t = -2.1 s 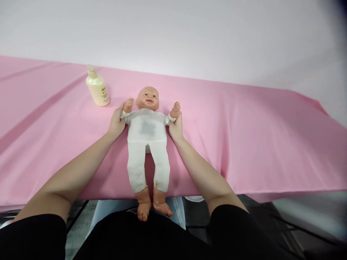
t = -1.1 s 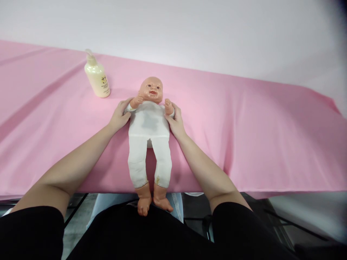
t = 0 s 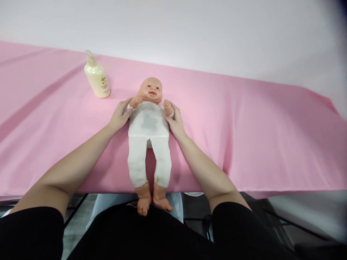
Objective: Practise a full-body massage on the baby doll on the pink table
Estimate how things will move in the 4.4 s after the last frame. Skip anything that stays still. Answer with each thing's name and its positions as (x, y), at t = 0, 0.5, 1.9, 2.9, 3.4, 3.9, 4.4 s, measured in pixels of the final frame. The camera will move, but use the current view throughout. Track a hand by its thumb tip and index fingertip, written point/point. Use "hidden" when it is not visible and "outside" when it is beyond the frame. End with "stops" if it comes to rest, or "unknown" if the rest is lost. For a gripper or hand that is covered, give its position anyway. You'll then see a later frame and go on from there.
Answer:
left hand: (133, 107)/(133, 98) (135, 113)/(138, 103) (136, 112)/(137, 102) (134, 109)/(134, 99) (126, 103)/(128, 96) (128, 105)/(121, 96) (131, 108)/(124, 97)

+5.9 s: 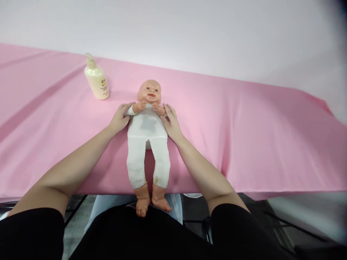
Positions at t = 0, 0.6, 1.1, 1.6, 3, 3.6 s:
left hand: (127, 118)/(134, 104) (127, 118)/(135, 104) (127, 114)/(130, 102) (125, 110)/(123, 101) (129, 112)/(127, 103) (130, 108)/(120, 96)
right hand: (161, 116)/(162, 104) (160, 117)/(162, 105) (171, 111)/(172, 101) (180, 109)/(180, 108) (169, 110)/(172, 104) (177, 108)/(175, 110)

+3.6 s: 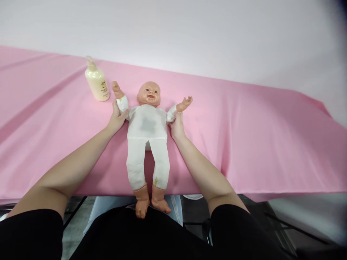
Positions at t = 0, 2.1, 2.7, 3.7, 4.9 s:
left hand: (130, 109)/(120, 97) (130, 110)/(120, 93) (127, 116)/(135, 104) (126, 116)/(133, 102) (128, 113)/(123, 99)
right hand: (176, 109)/(174, 111) (171, 112)/(171, 101) (166, 115)/(163, 106) (166, 115)/(164, 105) (175, 112)/(172, 102)

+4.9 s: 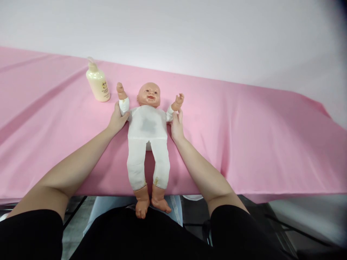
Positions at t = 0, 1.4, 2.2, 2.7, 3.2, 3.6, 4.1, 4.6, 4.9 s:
left hand: (128, 114)/(124, 100) (129, 117)/(135, 105) (128, 117)/(134, 105) (130, 114)/(130, 103) (128, 111)/(123, 101) (130, 111)/(130, 99) (128, 116)/(134, 105) (129, 114)/(129, 103) (129, 113)/(124, 102)
right hand: (175, 113)/(172, 103) (162, 117)/(164, 106) (162, 117)/(165, 106) (169, 113)/(171, 104) (184, 111)/(174, 111) (168, 114)/(170, 105) (161, 118)/(163, 106) (167, 114)/(170, 104) (178, 112)/(174, 105)

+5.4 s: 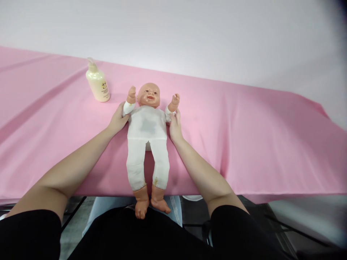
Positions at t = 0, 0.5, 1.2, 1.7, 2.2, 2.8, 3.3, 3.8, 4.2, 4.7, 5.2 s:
left hand: (129, 115)/(128, 102) (128, 117)/(133, 105) (128, 118)/(135, 106) (127, 119)/(135, 106) (128, 116)/(133, 105) (130, 115)/(131, 104) (129, 114)/(128, 104) (131, 112)/(124, 95) (128, 115)/(134, 104) (127, 116)/(133, 103) (127, 113)/(122, 100)

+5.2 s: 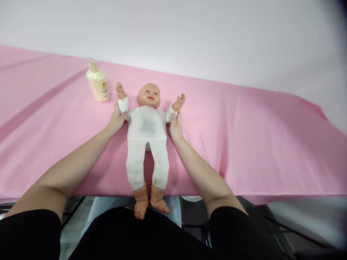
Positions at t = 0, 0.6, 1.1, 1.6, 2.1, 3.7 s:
left hand: (127, 114)/(122, 100) (129, 115)/(131, 102) (127, 117)/(133, 105) (127, 113)/(125, 103) (129, 115)/(130, 101) (127, 117)/(133, 104)
right hand: (176, 112)/(174, 107) (172, 112)/(171, 105) (162, 117)/(164, 107) unknown

